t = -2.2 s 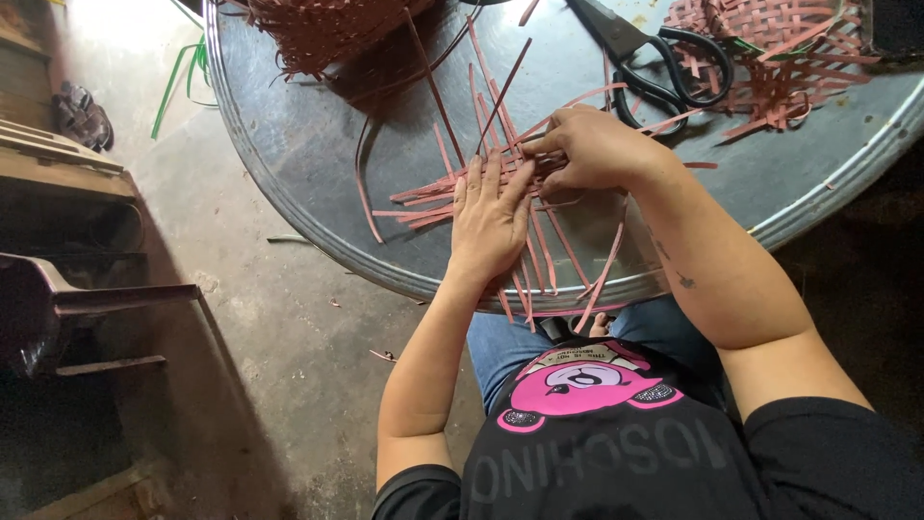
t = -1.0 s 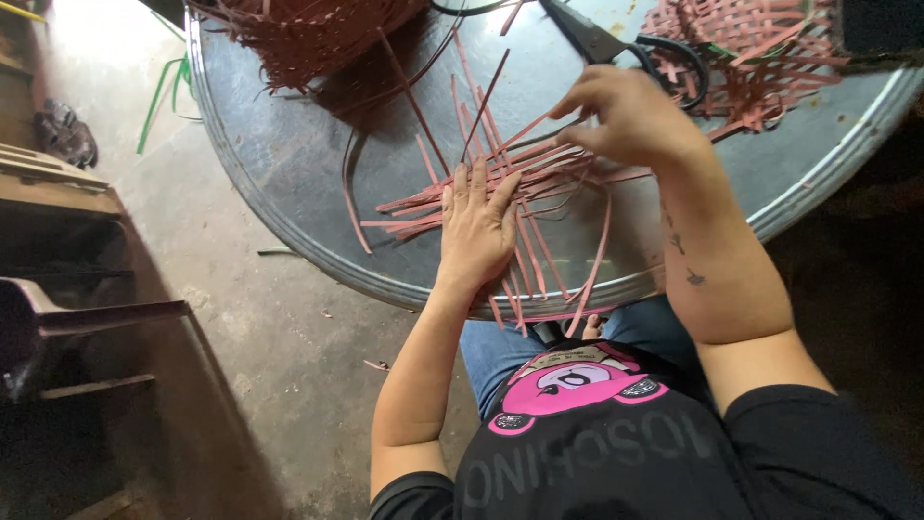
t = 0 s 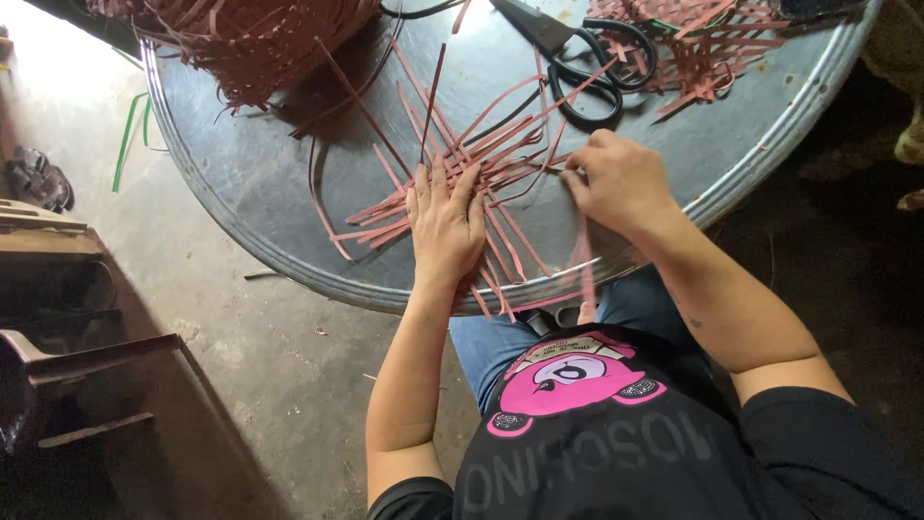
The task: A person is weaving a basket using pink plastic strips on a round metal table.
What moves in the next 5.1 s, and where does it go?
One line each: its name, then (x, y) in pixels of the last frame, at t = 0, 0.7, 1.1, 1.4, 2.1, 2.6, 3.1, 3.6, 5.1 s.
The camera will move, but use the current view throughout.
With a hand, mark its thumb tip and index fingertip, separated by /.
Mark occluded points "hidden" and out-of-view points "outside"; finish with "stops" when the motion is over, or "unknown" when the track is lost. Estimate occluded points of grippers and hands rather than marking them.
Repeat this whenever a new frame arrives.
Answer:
long pink plastic strip: (364, 90) (364, 90) (364, 90) (364, 90) (368, 82) (369, 60) (428, 16) (462, 85) (460, 144)
left hand: (481, 197)/(477, 167) (505, 209)/(480, 166) (490, 201)/(477, 168) (492, 204)/(478, 171) (485, 209)/(476, 176) (481, 203)/(462, 178) (448, 193)/(444, 168) (448, 163)/(448, 142) (445, 177)/(438, 169)
right hand: (564, 174)/(573, 167) (583, 138)/(578, 138) (484, 22)/(481, 37) (477, 37)/(470, 41) (373, 74)/(377, 84) (380, 52)/(375, 59) (449, 34)/(452, 66) (475, 82)/(469, 87) (469, 170)/(457, 145)

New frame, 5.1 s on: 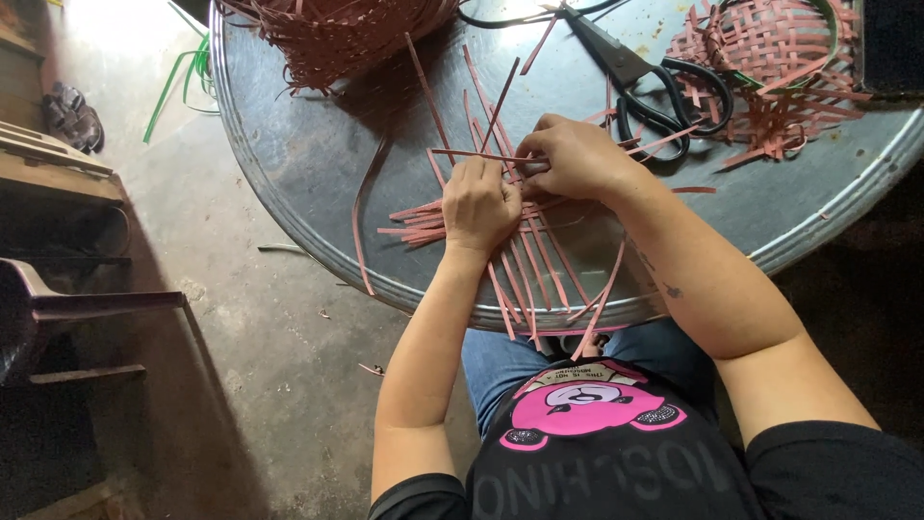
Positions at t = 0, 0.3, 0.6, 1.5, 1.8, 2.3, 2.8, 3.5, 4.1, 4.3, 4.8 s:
long pink plastic strip: (531, 160) (531, 162) (532, 161) (531, 161) (533, 161) (534, 160) (536, 157) (589, 90) (569, 123) (562, 126) (559, 120)
left hand: (500, 189)/(495, 179) (500, 188)/(496, 179) (501, 189)/(497, 180) (500, 187)/(494, 176) (500, 188)/(494, 177) (500, 189)/(495, 179) (500, 186)/(496, 177) (500, 169)/(475, 128) (501, 174)/(490, 140) (502, 176)/(510, 149) (507, 178)/(504, 149)
right hand: (528, 186)/(519, 159) (526, 186)/(522, 162) (527, 185)/(523, 163) (524, 184)/(522, 163) (526, 183)/(522, 163) (525, 186)/(524, 164) (524, 181)/(524, 157) (580, 84)/(578, 82) (567, 119)/(561, 121) (558, 123)/(556, 122) (557, 117)/(549, 119)

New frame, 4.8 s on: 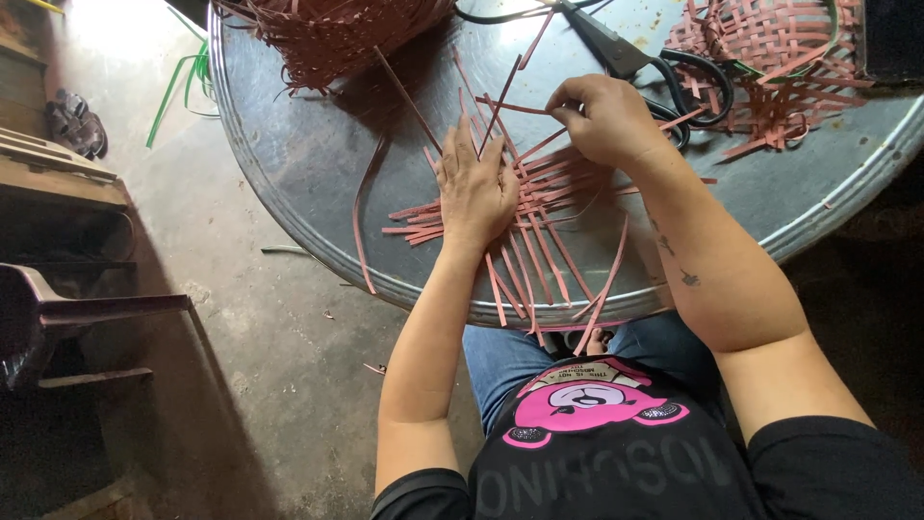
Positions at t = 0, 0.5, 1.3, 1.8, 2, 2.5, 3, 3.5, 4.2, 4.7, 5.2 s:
long pink plastic strip: (557, 113) (537, 121) (547, 122) (550, 111) (545, 116) (547, 112) (560, 125) (547, 134) (544, 132) (542, 129) (546, 136)
left hand: (507, 173)/(503, 143) (509, 170)/(513, 142) (495, 167)/(487, 161) (502, 166)/(476, 127) (488, 158)/(484, 136) (494, 156)/(473, 140) (489, 170)/(479, 165) (485, 155)/(470, 114) (490, 154)/(473, 108) (469, 157)/(477, 117) (463, 151)/(462, 138)
right hand: (555, 110)/(548, 113) (546, 119)/(527, 117) (545, 119)/(539, 121) (551, 113)/(540, 109) (551, 118)/(537, 116) (547, 113)/(540, 109) (559, 116)/(564, 121) (538, 130)/(545, 126) (539, 132)/(533, 130) (542, 129)/(536, 128) (556, 132)/(545, 135)

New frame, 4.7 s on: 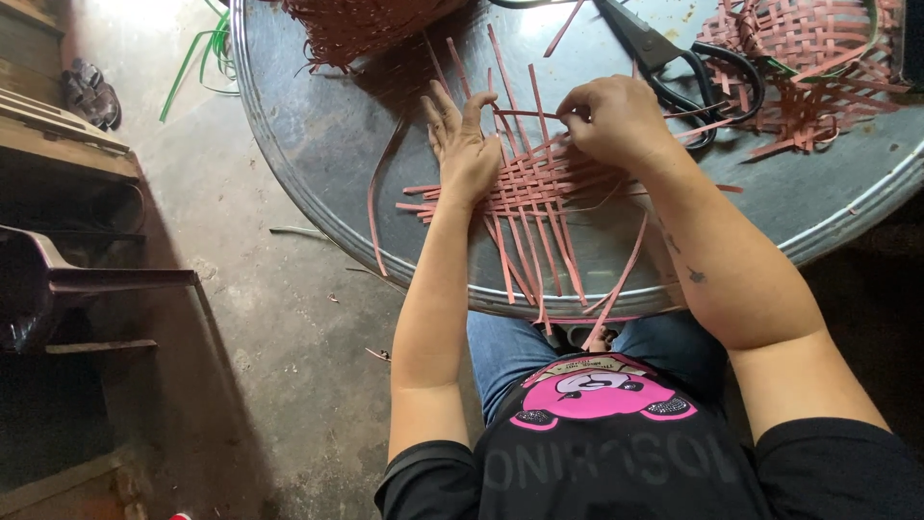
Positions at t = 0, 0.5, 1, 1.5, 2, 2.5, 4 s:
long pink plastic strip: (566, 117) (569, 125) (554, 126) (548, 144) (552, 142) (557, 132) (549, 137)
left hand: (489, 143)/(500, 101) (484, 136)/(484, 122) (484, 140)/(487, 136) (481, 138)/(492, 130) (483, 139)/(489, 113) (477, 137)/(491, 110) (454, 113)/(465, 128)
right hand: (567, 117)/(560, 116) (580, 121)/(568, 124) (567, 122)/(550, 122) (571, 130)/(543, 136) (568, 128)/(556, 132) (572, 123)/(555, 127) (489, 146)/(498, 152)

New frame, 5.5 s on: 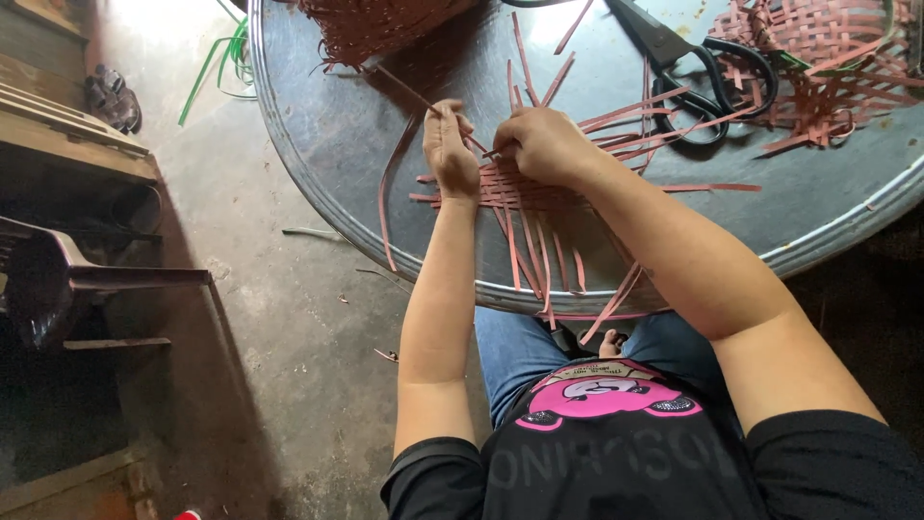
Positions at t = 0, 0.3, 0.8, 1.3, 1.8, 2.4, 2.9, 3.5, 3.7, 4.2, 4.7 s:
long pink plastic strip: (556, 137) (553, 137) (552, 136) (553, 137) (548, 139) (546, 139) (528, 145) (530, 145) (530, 146) stops
left hand: (445, 109)/(462, 106) (474, 104)/(453, 73) (470, 131)/(459, 144) (453, 137)/(452, 141) (476, 180)/(474, 173) (473, 184)/(475, 175) (477, 167)/(476, 156) (485, 157)/(480, 160) (480, 157)/(479, 162) (471, 161)/(465, 168) (456, 171)/(452, 176)
right hand: (509, 147)/(495, 150) (512, 142)/(500, 145) (508, 147)/(500, 143) (505, 148)/(502, 146) (503, 148)/(501, 147) (505, 150)/(500, 148) (506, 147)/(499, 143) (502, 151)/(475, 122) (496, 159)/(472, 140) (493, 200)/(485, 148) (490, 204)/(482, 144)

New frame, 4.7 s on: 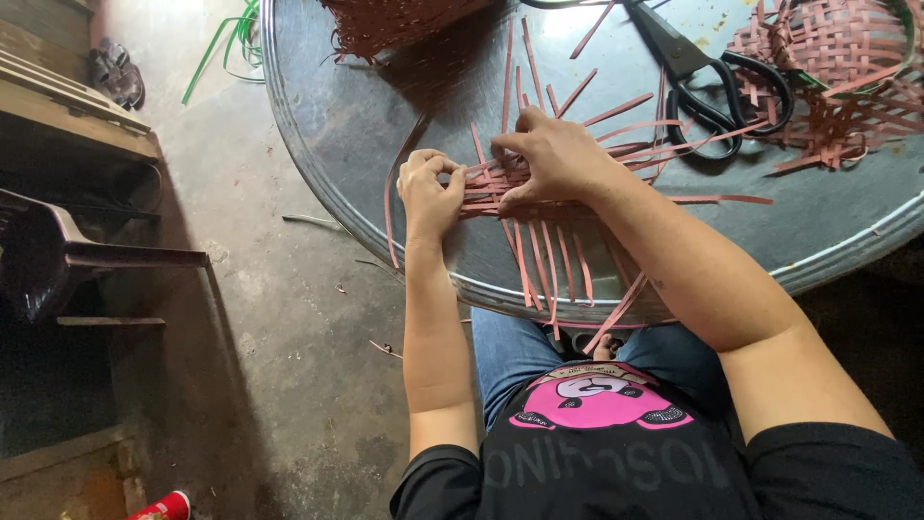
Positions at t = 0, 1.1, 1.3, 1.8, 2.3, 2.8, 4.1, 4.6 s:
long pink plastic strip: (546, 153) (538, 150) (536, 150) (531, 150) (532, 149) (526, 155) stops
left hand: (464, 171)/(459, 175) (471, 178)/(466, 172) (472, 179)/(465, 176) (474, 173)/(468, 175) (475, 172)/(470, 173) (473, 172)/(471, 172) (475, 196)/(464, 174) (478, 192)/(461, 188)
right hand: (497, 206)/(492, 145) (499, 206)/(496, 142) (500, 207)/(500, 148) (501, 211)/(506, 148) (512, 160)/(511, 151) (505, 151)/(504, 149) (498, 160)/(495, 162) (494, 162)/(501, 159)

